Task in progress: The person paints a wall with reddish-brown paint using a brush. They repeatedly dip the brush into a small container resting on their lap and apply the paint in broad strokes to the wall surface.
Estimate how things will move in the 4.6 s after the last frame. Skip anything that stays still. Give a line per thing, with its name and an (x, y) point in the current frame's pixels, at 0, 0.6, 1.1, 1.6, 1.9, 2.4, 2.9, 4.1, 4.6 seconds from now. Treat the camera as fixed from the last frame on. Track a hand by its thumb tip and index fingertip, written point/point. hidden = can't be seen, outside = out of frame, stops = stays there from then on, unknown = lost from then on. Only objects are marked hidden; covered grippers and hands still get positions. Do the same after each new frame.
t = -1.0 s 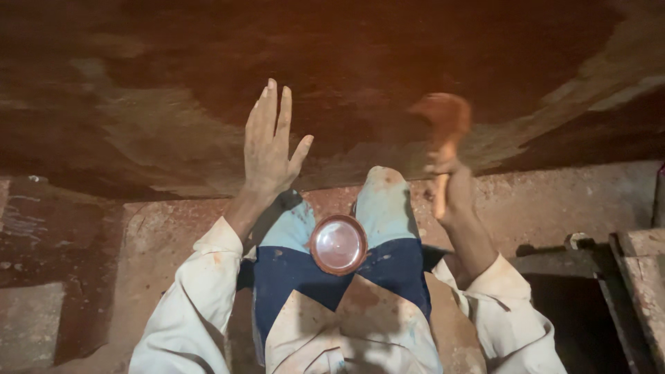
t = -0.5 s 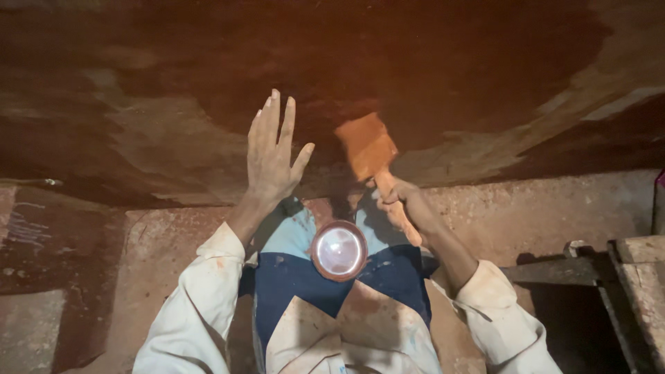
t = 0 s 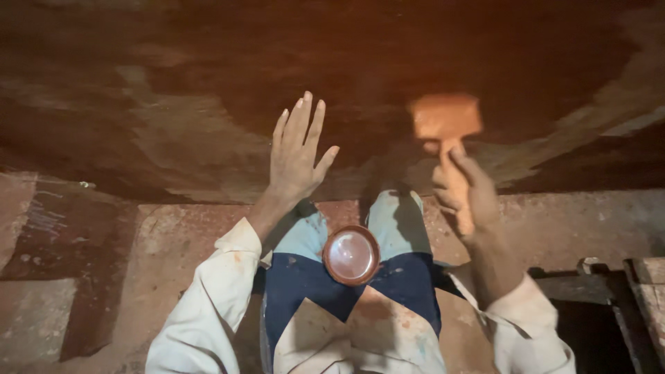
wide orange-handled paintbrush: (450, 140) (389, 179) (429, 83) (363, 166) (490, 147) (409, 164) (549, 151) (436, 166) (413, 161)
left hand: (336, 148)/(320, 102) (332, 141)/(315, 99) (325, 138)/(305, 96) (321, 137)/(297, 95) (318, 137)/(297, 97) (321, 138)/(299, 97) stops
right hand: (458, 152)/(431, 149) (391, 181)/(378, 187) (438, 128)/(400, 114) (377, 194)/(375, 203) (484, 166)/(468, 169) (416, 180)/(404, 180) (545, 158)/(522, 155) (437, 171)/(419, 181) (406, 180)/(409, 165)

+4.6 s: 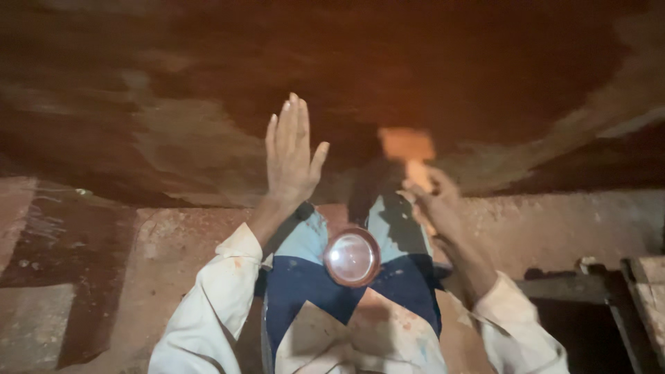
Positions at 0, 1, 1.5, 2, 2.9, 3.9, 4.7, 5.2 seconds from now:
wide orange-handled paintbrush: (412, 163) (395, 126) (381, 108) (463, 123) (510, 148) (493, 171) (480, 174) (362, 178)
left hand: (325, 143)/(300, 100) (323, 142)/(299, 100) (322, 144)/(297, 104) (316, 139)/(288, 98) (314, 136)/(289, 98) (322, 140)/(294, 102) (329, 148)/(296, 113) (327, 149)/(296, 114)
right hand: (405, 183)/(408, 167) (388, 171)/(399, 140) (370, 167)/(385, 128) (452, 164)/(440, 136) (492, 172)/(488, 154) (474, 172)/(470, 167) (458, 177)/(457, 173) (374, 195)/(370, 208)

